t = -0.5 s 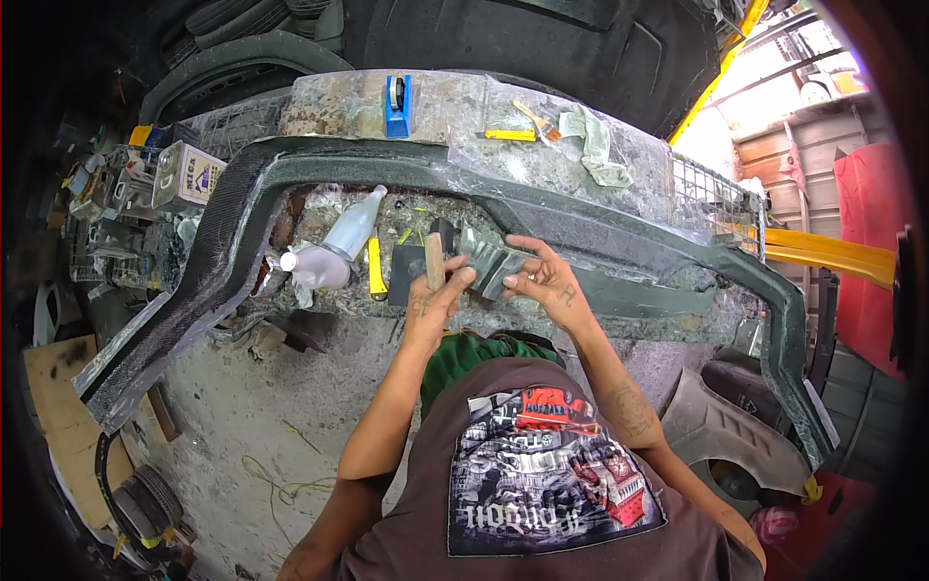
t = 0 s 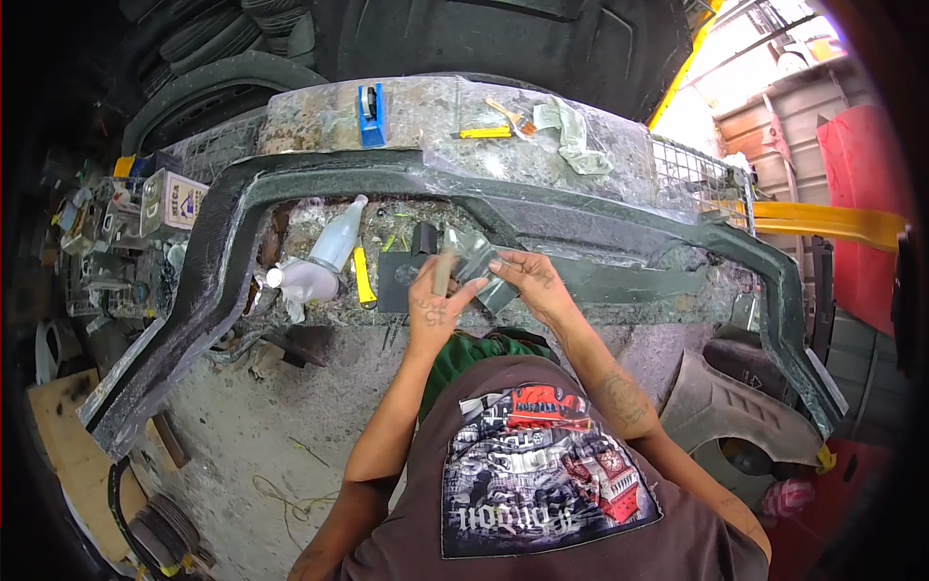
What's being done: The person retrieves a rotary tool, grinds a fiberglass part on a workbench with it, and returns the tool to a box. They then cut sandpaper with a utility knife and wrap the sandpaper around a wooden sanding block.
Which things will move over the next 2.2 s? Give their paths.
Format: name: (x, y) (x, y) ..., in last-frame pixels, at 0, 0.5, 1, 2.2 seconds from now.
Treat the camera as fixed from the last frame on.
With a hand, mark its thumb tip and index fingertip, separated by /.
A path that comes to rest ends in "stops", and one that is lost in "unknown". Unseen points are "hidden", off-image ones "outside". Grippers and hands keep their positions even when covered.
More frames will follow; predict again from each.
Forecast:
wooden sanding block: (443, 273) (481, 302) (439, 261) (606, 429)
gray-green sandpaper piece: (480, 267) (477, 257) (486, 266) (606, 458)
left hand: (474, 279)/(461, 268) (469, 289)/(483, 272) (470, 279)/(464, 259) (610, 451)/(600, 440)
right hand: (493, 266)/(487, 260) (516, 259)/(493, 251) (499, 269)/(491, 247) (617, 463)/(615, 448)

